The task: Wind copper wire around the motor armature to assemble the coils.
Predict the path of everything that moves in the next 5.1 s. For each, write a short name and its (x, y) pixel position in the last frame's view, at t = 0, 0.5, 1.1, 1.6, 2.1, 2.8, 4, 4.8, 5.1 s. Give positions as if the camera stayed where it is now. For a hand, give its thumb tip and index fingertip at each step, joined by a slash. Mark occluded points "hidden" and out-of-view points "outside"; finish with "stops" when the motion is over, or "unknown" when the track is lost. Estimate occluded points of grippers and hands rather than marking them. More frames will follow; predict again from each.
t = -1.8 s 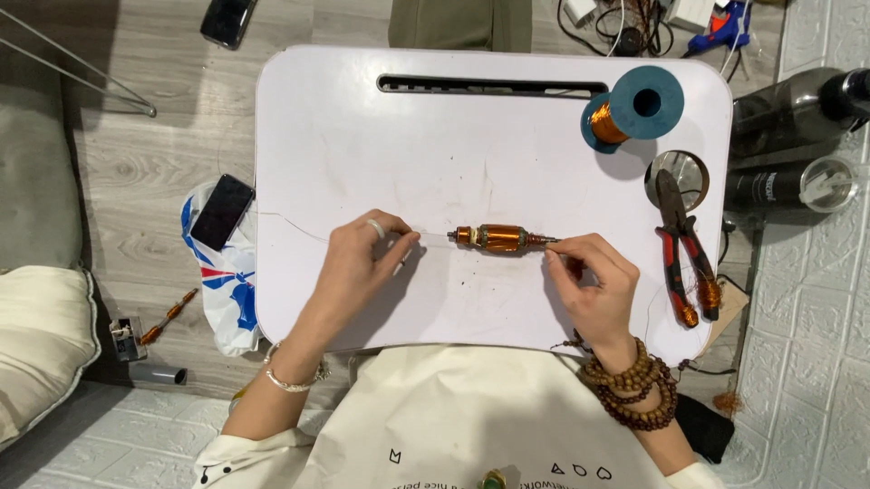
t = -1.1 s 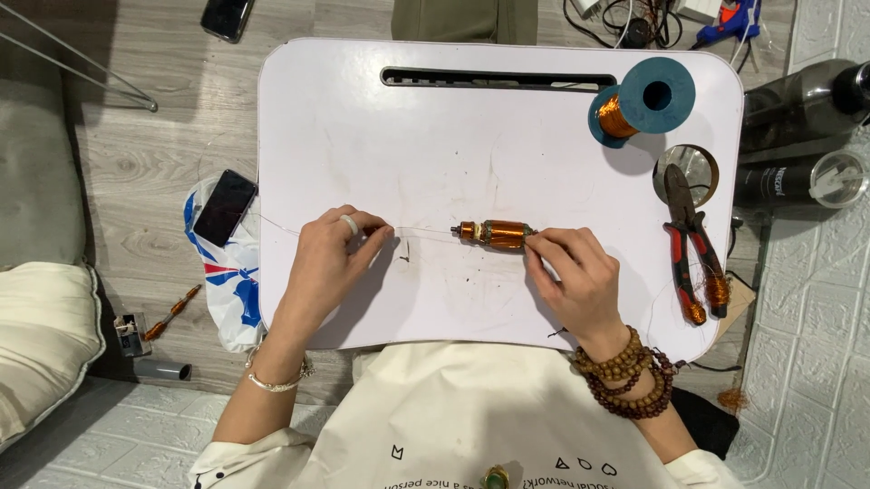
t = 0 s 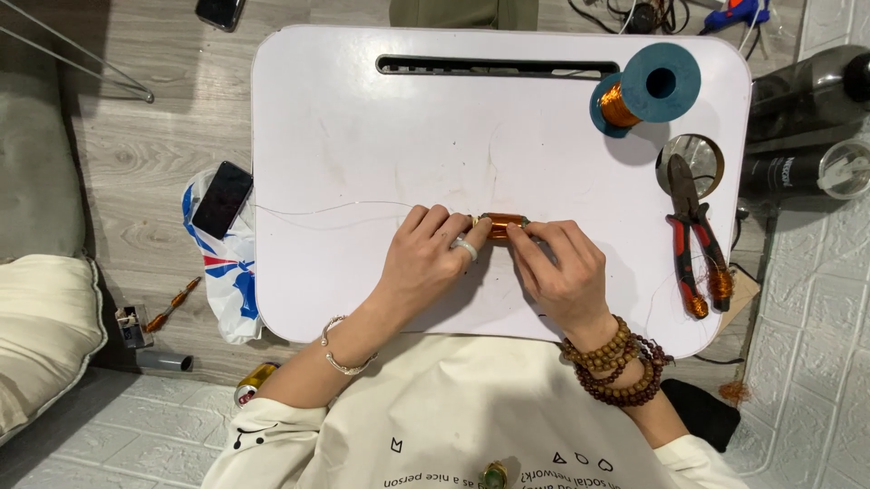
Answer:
copper-wound motor armature: (504, 227) (503, 226) (501, 227) (505, 224) (501, 225) (500, 227) (490, 227) (474, 227) (473, 231)
thin loose strand of copper wire: (364, 204) (371, 206) (362, 210) (368, 207) (365, 204) (376, 217) (383, 203) (413, 218) (411, 218)
left hand: (476, 230)/(487, 223) (493, 241)/(498, 236) (479, 237)/(484, 227) (498, 241)/(495, 225) (473, 222)/(475, 218) (479, 246)/(482, 237) (452, 235)/(451, 223) (398, 221)/(396, 222) (393, 208)/(391, 212)
right hand: (517, 236)/(510, 230) (520, 234)/(516, 228) (530, 232)/(526, 230) (512, 240)/(507, 232) (506, 238)/(497, 226) (521, 227)/(513, 224) (645, 245)/(629, 244) (578, 265)/(575, 272) (575, 275)/(572, 283)

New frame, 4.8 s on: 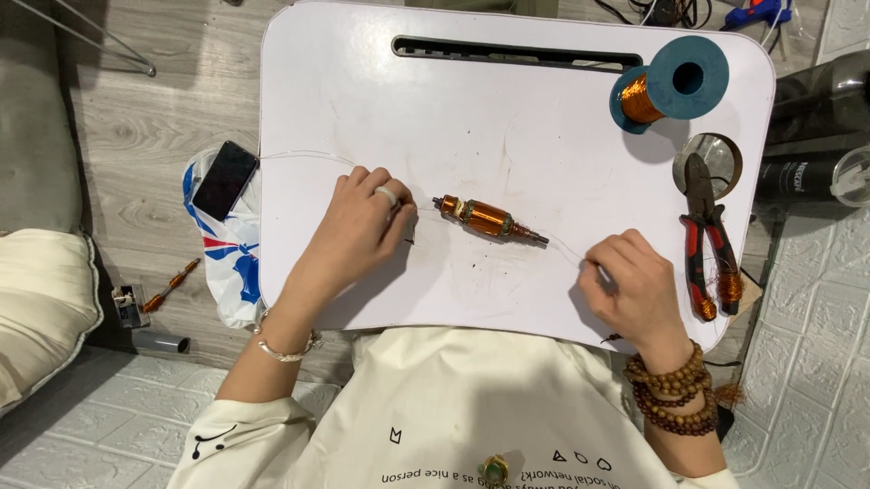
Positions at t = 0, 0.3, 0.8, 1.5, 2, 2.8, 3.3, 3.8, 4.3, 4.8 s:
copper-wound motor armature: (487, 219) (485, 222) (489, 220) (507, 225) (507, 225) (508, 227) stops
thin loose strand of copper wire: (424, 206) (422, 206) (570, 250) (588, 236) (583, 222) (588, 223) (591, 223) (604, 228) (438, 229) (433, 229)
left hand: (409, 209)/(407, 210) (405, 195)/(402, 199) (449, 198)/(445, 196) (434, 220)/(434, 221) (447, 222)/(449, 218) (451, 231)/(455, 227) (448, 232)/(452, 228) (441, 233)/(441, 230) (412, 232)/(417, 228) (393, 233)/(395, 227)
right hand: (590, 262)/(586, 268) (586, 272)/(582, 280) (627, 267)/(625, 275) (625, 253)/(623, 262) (595, 233)/(612, 191) (555, 224)/(555, 226) (629, 226)/(626, 227) (677, 235)/(675, 233) (584, 264)/(604, 238) (568, 290)/(558, 285)

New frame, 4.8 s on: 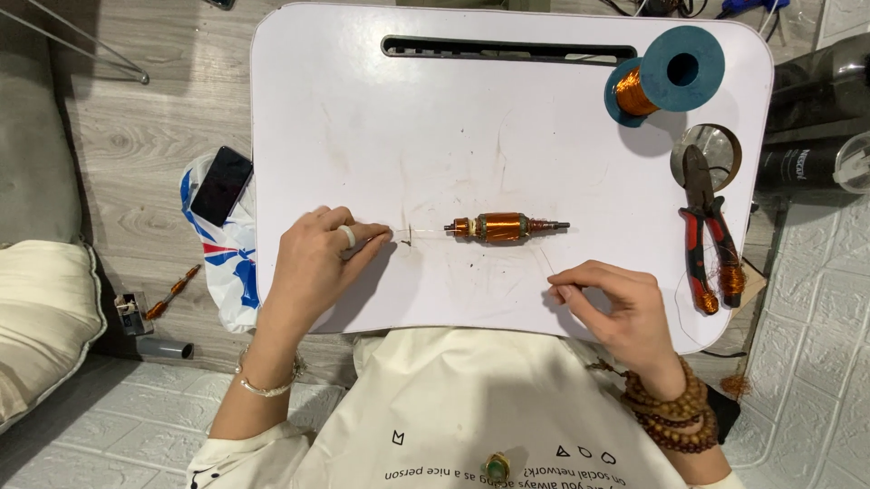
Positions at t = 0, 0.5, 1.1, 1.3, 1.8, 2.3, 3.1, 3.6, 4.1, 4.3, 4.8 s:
thin loose strand of copper wire: (421, 231) (344, 237) (345, 234) (347, 232) (342, 227) (343, 233) (345, 218) stops
left hand: (382, 236)/(383, 230) (477, 258)/(483, 232) (489, 270)/(489, 258) (477, 252)/(483, 243) (452, 224)/(456, 222) (442, 220)/(448, 223) (457, 211)/(465, 190) (461, 217)/(473, 188) (462, 214)/(466, 197) (459, 212)/(466, 187) (460, 211)/(463, 196)
right hand: (559, 289)/(549, 284) (514, 278)/(507, 275) (497, 264)/(488, 264) (503, 256)/(495, 246) (527, 241)/(527, 232) (518, 239)/(516, 228) (512, 230)/(513, 218) stops

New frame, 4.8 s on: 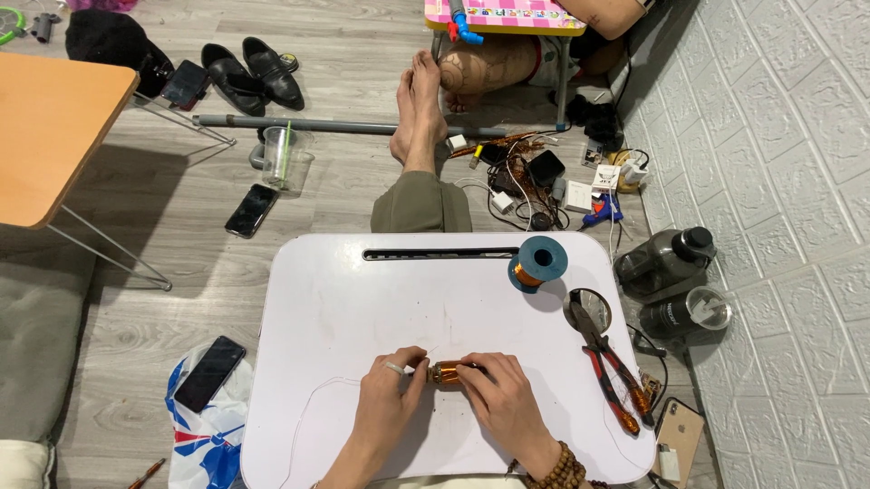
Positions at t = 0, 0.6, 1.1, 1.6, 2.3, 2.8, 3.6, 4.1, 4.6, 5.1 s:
left hand: (424, 366)/(425, 355) (422, 368)/(425, 362) (423, 369)/(424, 360) (422, 369)/(427, 364) (423, 394)/(426, 385) (426, 389)/(426, 383) (433, 392)/(432, 382) (430, 390)/(427, 383) (434, 391)/(430, 387) (433, 382)/(425, 391)

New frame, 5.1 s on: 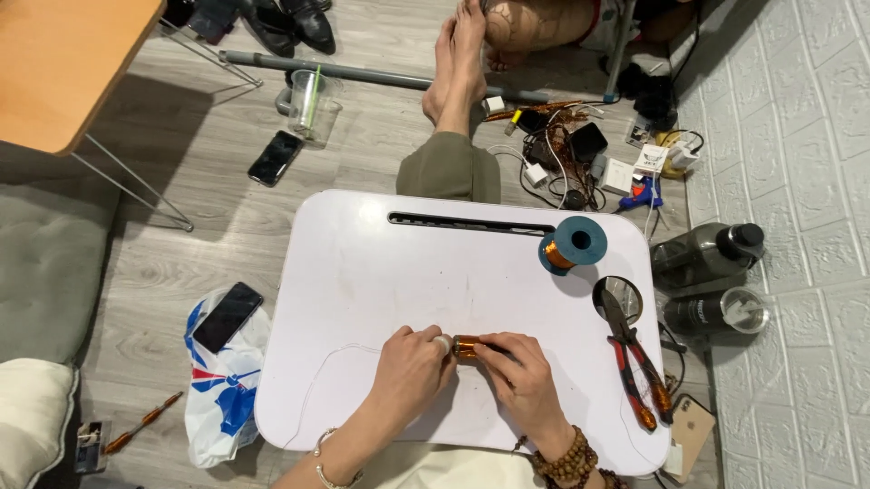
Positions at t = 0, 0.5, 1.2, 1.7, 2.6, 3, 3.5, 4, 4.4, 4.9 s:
left hand: (452, 351)/(443, 359) (445, 354)/(442, 361) (447, 369)/(448, 349) stops

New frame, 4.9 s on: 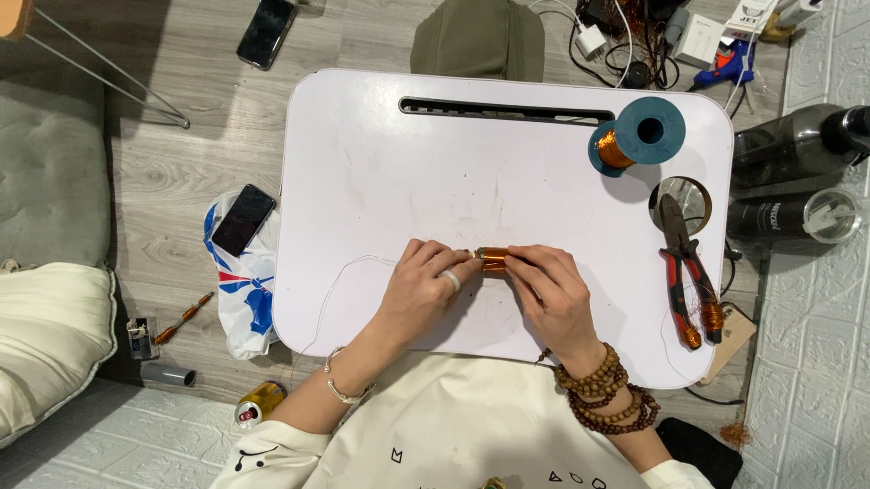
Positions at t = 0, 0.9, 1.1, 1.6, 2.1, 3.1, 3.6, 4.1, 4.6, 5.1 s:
right hand: (510, 267)/(503, 258) (519, 266)/(518, 255) (518, 268)/(517, 257) (518, 269)/(517, 258) (518, 269)/(517, 258) (518, 267)/(517, 258) (517, 268)/(519, 259) (519, 269)/(521, 257) (527, 265)/(526, 263) (538, 263)/(535, 264)

